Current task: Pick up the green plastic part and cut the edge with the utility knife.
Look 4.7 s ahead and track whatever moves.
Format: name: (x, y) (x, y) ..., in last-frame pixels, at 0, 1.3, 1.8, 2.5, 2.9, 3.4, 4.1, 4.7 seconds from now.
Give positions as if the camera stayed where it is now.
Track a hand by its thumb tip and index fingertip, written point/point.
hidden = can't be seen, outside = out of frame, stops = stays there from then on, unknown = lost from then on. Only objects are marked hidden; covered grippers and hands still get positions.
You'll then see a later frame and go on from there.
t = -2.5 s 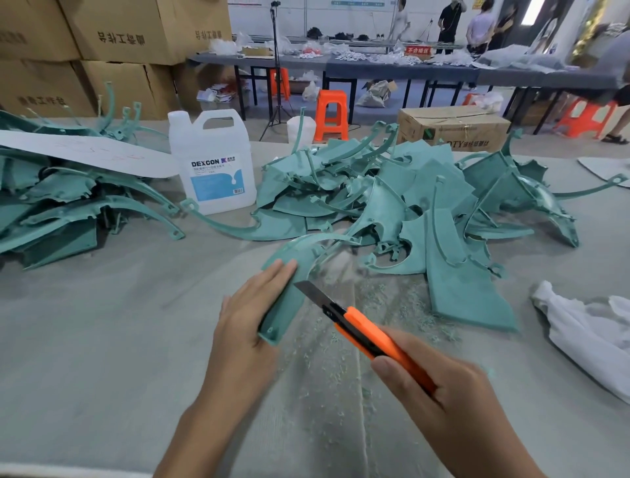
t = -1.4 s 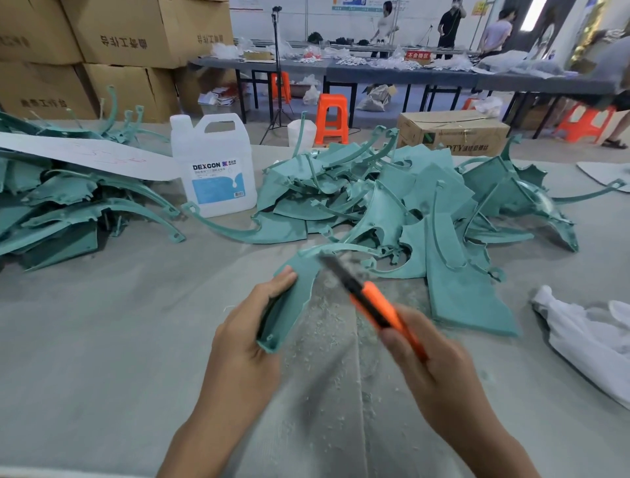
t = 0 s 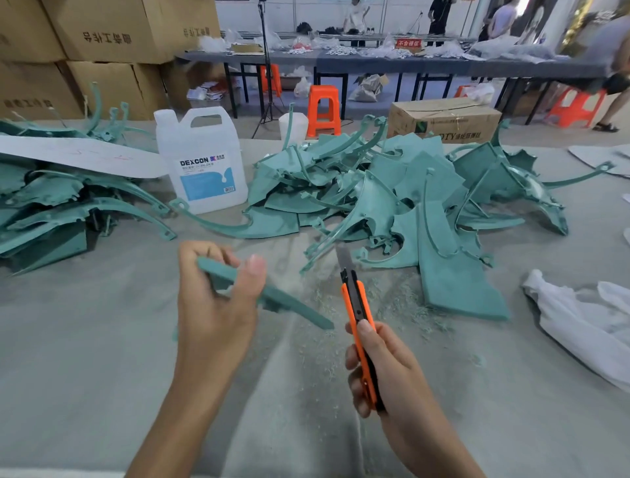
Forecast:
green plastic part with curved arm: (264, 294) (278, 279) (279, 280) (276, 280) (278, 279) (275, 281) (267, 287) (269, 288)
orange utility knife: (360, 327) (330, 349) (330, 352) (326, 334) (337, 354) (366, 332) (348, 360) (327, 347)
left hand: (255, 257)/(229, 268) (251, 236)/(249, 257) (250, 238)/(249, 258) (249, 239)/(249, 257) (251, 238)/(250, 256) (256, 257)/(247, 238) (247, 267)/(255, 267) (241, 273)/(260, 260)
right hand: (359, 326)/(341, 333) (329, 337)/(313, 328) (329, 344)/(316, 337) (325, 330)/(310, 315) (335, 344)/(322, 327) (365, 329)/(354, 308) (349, 359)/(344, 331) (328, 346)/(310, 328)

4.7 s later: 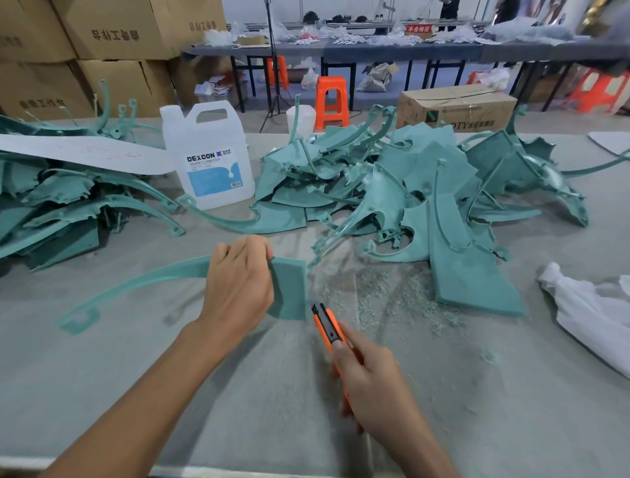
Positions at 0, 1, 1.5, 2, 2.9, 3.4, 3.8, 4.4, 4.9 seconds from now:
green plastic part with curved arm: (276, 284) (273, 287) (275, 286) (275, 287) (279, 290) (296, 289) (301, 288) (296, 288) (285, 281)
orange utility knife: (335, 343) (340, 310) (348, 329) (345, 345) (346, 347) (347, 330) (352, 347) (410, 334) (429, 332)
left hand: (248, 268)/(266, 255) (243, 275)/(260, 263) (244, 275)/(260, 265) (241, 277)/(259, 267) (249, 287)/(261, 274) (269, 277)/(282, 265) (270, 275)/(284, 268) (296, 287)/(283, 270) (309, 269)/(279, 273)
right hand: (335, 342)/(317, 324) (345, 305)/(337, 270) (346, 314)/(327, 294) (346, 333)/(328, 324) (348, 342)/(337, 307) (345, 332)/(340, 289) (350, 342)/(347, 300) (406, 342)/(404, 319) (418, 336)/(429, 312)

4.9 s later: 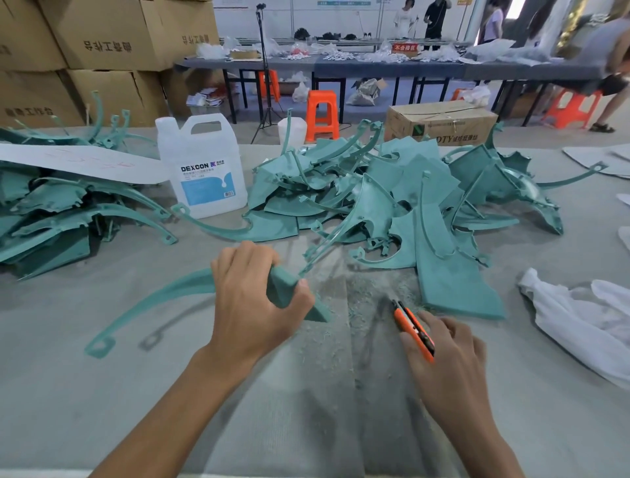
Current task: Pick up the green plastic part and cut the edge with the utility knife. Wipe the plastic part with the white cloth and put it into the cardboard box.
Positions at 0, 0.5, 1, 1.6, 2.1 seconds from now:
green plastic part with curved arm: (279, 286) (308, 293) (273, 309) (296, 315) (322, 308)
white cloth: (581, 323) (581, 323) (599, 316) (536, 330) (348, 244)
left hand: (302, 274)/(273, 278) (251, 297)/(227, 275) (252, 293)/(252, 258) (269, 291)/(275, 265) (323, 266)/(340, 249)
right hand: (406, 339)/(416, 316) (356, 309)/(346, 275) (542, 307)/(563, 294) (518, 344)/(531, 336) (344, 290)/(341, 249)

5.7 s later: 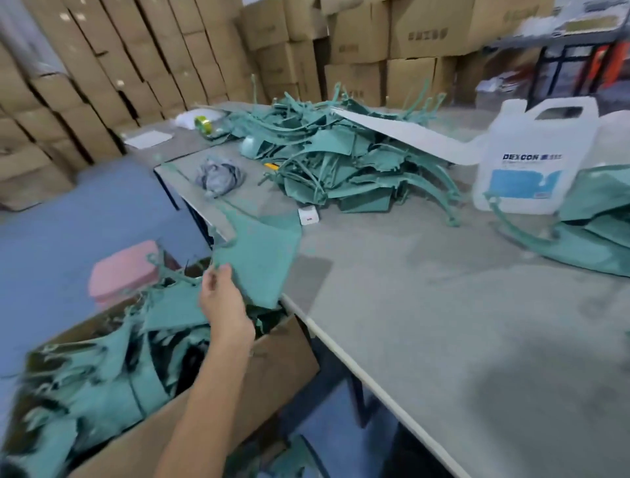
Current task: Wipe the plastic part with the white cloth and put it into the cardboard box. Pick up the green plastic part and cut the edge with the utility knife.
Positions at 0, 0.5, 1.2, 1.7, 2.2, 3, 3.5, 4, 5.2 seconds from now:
green plastic part with curved arm: outside outside outside outside outside (544, 298) (531, 330) (625, 338) outside

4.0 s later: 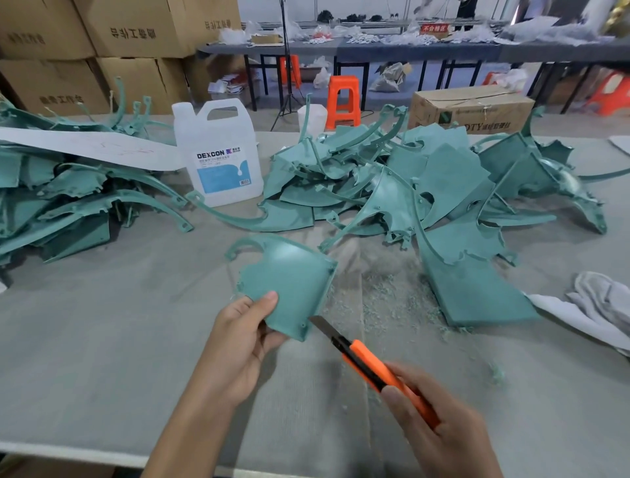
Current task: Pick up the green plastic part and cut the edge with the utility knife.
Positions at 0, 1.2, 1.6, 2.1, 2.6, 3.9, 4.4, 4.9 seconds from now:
orange utility knife: (376, 371) (357, 323) (383, 288) (408, 268) (406, 282) (380, 339) (454, 297) (379, 317)
green plastic part with curved arm: (285, 283) (281, 270) (268, 278) (281, 289) (341, 342) (306, 320) (317, 326) (311, 326)
left hand: (273, 296)/(286, 294) (254, 298)/(279, 287) (242, 301)/(268, 296) (247, 316)/(274, 313) (351, 417)/(310, 305) (304, 330)/(307, 298) (305, 345)/(313, 307) (304, 340)/(308, 305)
right hand: (388, 408)/(384, 366) (391, 347)/(380, 314) (402, 309)/(394, 286) (419, 291)/(406, 302) (370, 335)/(382, 325) (399, 365)/(385, 343) (454, 299)/(464, 318) (389, 336)/(383, 331)

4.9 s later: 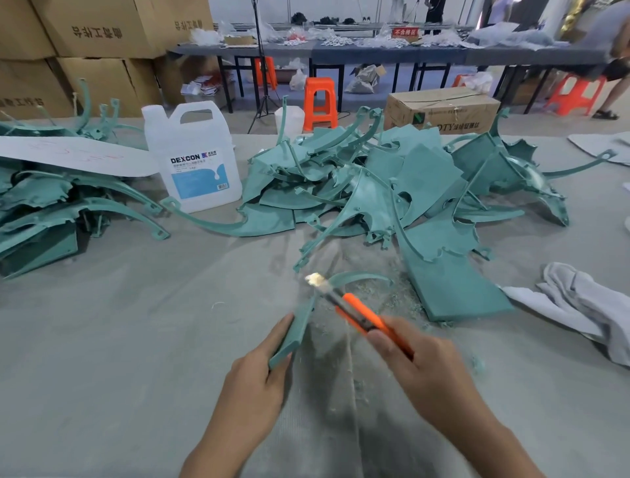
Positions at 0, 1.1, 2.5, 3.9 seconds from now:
orange utility knife: (362, 317) (394, 280) (421, 308) (381, 315)
green plastic part with curved arm: (295, 330) (306, 331) (276, 356) (322, 360)
left hand: (289, 344)/(291, 309) (290, 358)/(289, 312) (284, 355)/(244, 304) (357, 385)/(321, 319)
right hand: (373, 335)/(367, 331) (396, 286)/(408, 301) (427, 323)/(421, 321) (383, 329)/(379, 307)

